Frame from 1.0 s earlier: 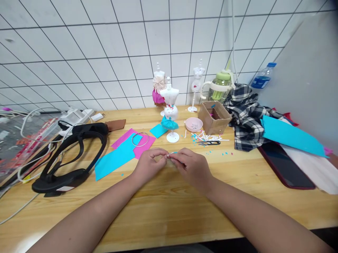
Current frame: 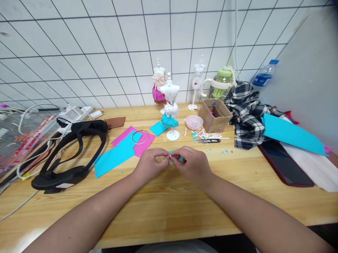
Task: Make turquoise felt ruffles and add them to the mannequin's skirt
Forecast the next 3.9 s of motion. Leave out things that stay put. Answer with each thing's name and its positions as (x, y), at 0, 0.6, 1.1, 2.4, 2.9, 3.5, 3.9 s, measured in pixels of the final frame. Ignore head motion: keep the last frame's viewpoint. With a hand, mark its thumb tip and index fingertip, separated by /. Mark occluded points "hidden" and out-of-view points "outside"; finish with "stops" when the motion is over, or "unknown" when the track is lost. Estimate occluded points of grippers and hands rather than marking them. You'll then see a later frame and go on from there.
turquoise felt ruffle: (178, 157) (178, 157) (178, 157) (178, 157) (178, 157) (176, 160) (175, 163)
small white tape backing strip: (170, 156) (172, 157) (190, 142) hidden hidden hidden hidden
left hand: (168, 157)/(172, 159) (169, 158)/(173, 160) (171, 158)/(175, 160) (171, 158)/(175, 158) (171, 157)/(176, 152) (174, 162)/(175, 147) (174, 169)/(175, 148)
right hand: (173, 157)/(172, 157) (176, 158)/(176, 160) (192, 138)/(195, 140) (175, 155)/(174, 152) (182, 148)/(181, 149) (184, 152)/(183, 129) (183, 156)/(179, 132)

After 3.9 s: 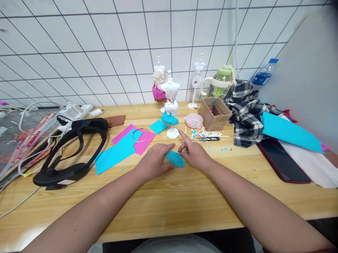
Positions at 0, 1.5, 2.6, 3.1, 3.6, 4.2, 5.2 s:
turquoise felt ruffle: (175, 160) (165, 155) (166, 156) (166, 156) (164, 153) (164, 154) (165, 158)
left hand: (174, 166)/(175, 146) (172, 152)/(168, 157) (170, 154)/(167, 159) (170, 153)/(168, 157) (170, 150)/(168, 154) (170, 151)/(168, 152) (170, 160)/(173, 158)
right hand: (183, 154)/(179, 130) (178, 152)/(177, 152) (176, 154)/(172, 154) (176, 154)/(173, 154) (177, 155)/(169, 150) (183, 150)/(177, 151) (175, 157)/(174, 159)

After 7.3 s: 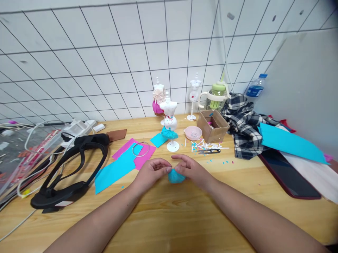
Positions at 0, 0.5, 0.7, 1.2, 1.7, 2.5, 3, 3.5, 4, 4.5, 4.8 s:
turquoise felt ruffle: (176, 176) (173, 167) (171, 161) (171, 165) (172, 163) (174, 151) (177, 155) (177, 160) (177, 169) stops
left hand: (173, 169)/(171, 168) (166, 161)/(164, 160) (163, 157)/(161, 157) (166, 159)/(165, 159) (166, 158)/(163, 159) (169, 148)/(166, 153) (172, 151)/(169, 155) (172, 157)/(169, 160) (177, 163)/(172, 158) (178, 168)/(171, 161) (178, 168)/(171, 162)
right hand: (174, 168)/(172, 159) (180, 161)/(172, 156) (175, 171)/(173, 152) (171, 171)/(171, 152) (173, 163)/(173, 151) (185, 154)/(185, 148) (171, 164)/(185, 148) (174, 169)/(182, 148) (179, 166)/(175, 159) (180, 162)/(180, 162) (179, 161)/(179, 160)

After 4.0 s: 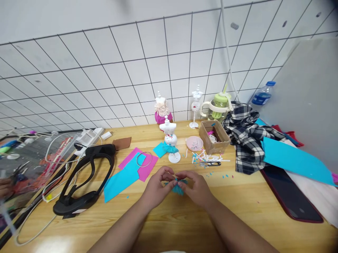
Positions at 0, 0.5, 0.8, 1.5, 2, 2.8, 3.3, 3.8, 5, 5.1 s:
turquoise felt ruffle: (177, 186) (177, 186) (177, 185) (176, 160) (181, 162) (181, 165) (183, 162) (178, 152) (182, 158) (182, 158)
white mini mannequin with turquoise skirt: (171, 138) (171, 138) (171, 138) (170, 137) (177, 144) (179, 145) (175, 143) (167, 138) (170, 146) (172, 146)
left hand: (177, 181)/(173, 175) (178, 185)/(172, 178) (178, 185)/(172, 178) (177, 140)/(174, 140) (186, 147)/(183, 147) (185, 146)/(184, 146) (185, 148)/(181, 145) (174, 143)/(169, 135) (178, 152)/(170, 142) (179, 154)/(172, 142)
right hand: (179, 183)/(176, 175) (180, 180)/(180, 179) (179, 180)/(179, 176) (182, 155)/(182, 156) (185, 156)/(185, 157) (186, 156)/(188, 158) (189, 152)/(189, 151) (183, 155)/(181, 153) (187, 152)/(190, 158) (186, 154)/(189, 159)

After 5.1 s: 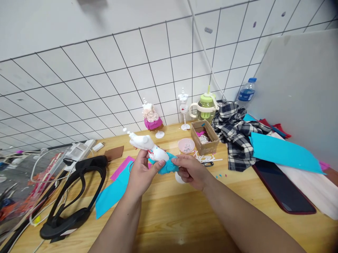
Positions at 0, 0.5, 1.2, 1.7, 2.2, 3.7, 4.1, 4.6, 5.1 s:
turquoise felt ruffle: (168, 164) (170, 160) (168, 168) (161, 171) (155, 161) (157, 159) (159, 159) (168, 164) (170, 164)
white mini mannequin with turquoise skirt: (158, 153) (156, 151) (145, 169) (148, 157) (139, 155) (137, 162) (141, 164) (148, 167) (149, 168)
left hand: (165, 160)/(158, 149) (157, 158)/(154, 150) (149, 176)/(145, 163) (149, 164)/(146, 151) (147, 158)/(139, 149) (149, 164)/(136, 156) (153, 168)/(134, 157) (159, 173)/(143, 161) (157, 176)/(146, 161)
right hand: (172, 160)/(177, 164) (187, 156)/(179, 145) (175, 170)/(170, 164) (172, 167)/(167, 153) (169, 166)/(169, 169) (169, 166)/(165, 164) (168, 166)/(167, 164) (167, 170)/(172, 165) (170, 168)/(171, 167)

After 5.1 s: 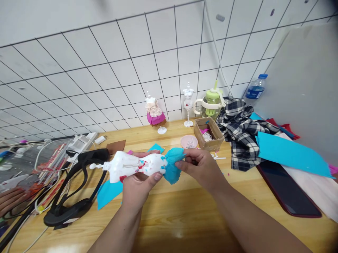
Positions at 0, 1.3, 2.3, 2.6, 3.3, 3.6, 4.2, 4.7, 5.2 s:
turquoise felt ruffle: (174, 160) (167, 164) (156, 168) (154, 161) (161, 163) (162, 163) (162, 164) (149, 163) (150, 162)
white mini mannequin with turquoise skirt: (152, 164) (147, 162) (136, 157) (133, 154) (140, 159) (141, 160) (140, 159) (124, 160) (128, 155)
left hand: (160, 172)/(149, 156) (155, 169)/(145, 153) (138, 162)/(142, 150) (141, 156)/(133, 150) (150, 166)/(139, 152) (151, 165)/(142, 154) (151, 164)/(142, 154) (130, 155)/(123, 153) (138, 154)/(127, 151)
right hand: (174, 165)/(174, 164) (179, 172)/(177, 171) (185, 154)/(179, 155) (175, 163)/(169, 166) (169, 166)/(170, 168) (169, 165)/(171, 162) (167, 172)/(169, 172) (168, 169)/(165, 164) (160, 178)/(155, 175)

